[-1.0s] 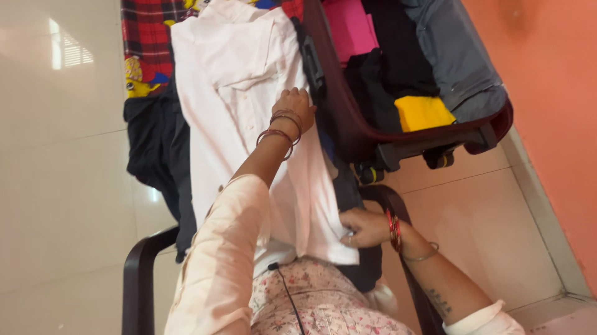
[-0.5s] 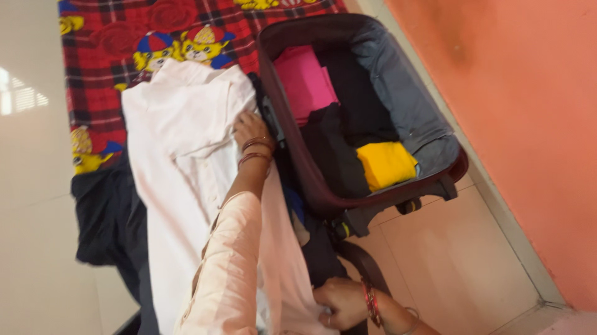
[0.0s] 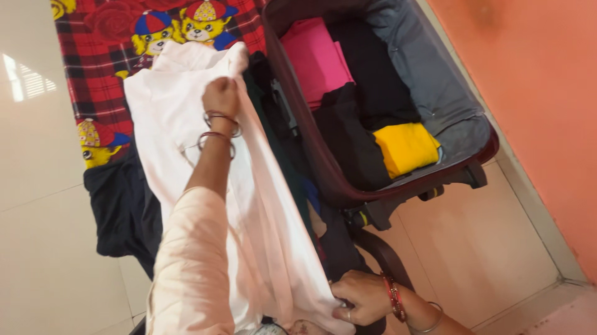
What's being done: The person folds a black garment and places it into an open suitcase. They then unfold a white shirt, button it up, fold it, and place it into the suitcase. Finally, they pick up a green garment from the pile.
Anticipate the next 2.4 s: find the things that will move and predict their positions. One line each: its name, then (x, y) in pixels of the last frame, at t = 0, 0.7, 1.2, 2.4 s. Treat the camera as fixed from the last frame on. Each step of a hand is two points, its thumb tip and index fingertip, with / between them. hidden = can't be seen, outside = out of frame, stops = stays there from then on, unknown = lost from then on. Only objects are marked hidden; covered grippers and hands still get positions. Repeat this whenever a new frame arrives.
white button-up shirt: (241, 181) (202, 200) (206, 186) (200, 225)
left hand: (232, 79)/(229, 82) (157, 112)/(136, 108) (164, 89)/(151, 83) (244, 262)/(240, 253)
right hand: (335, 318)/(347, 306) outside/(299, 325) (320, 325)/(309, 316) outside/(308, 333)

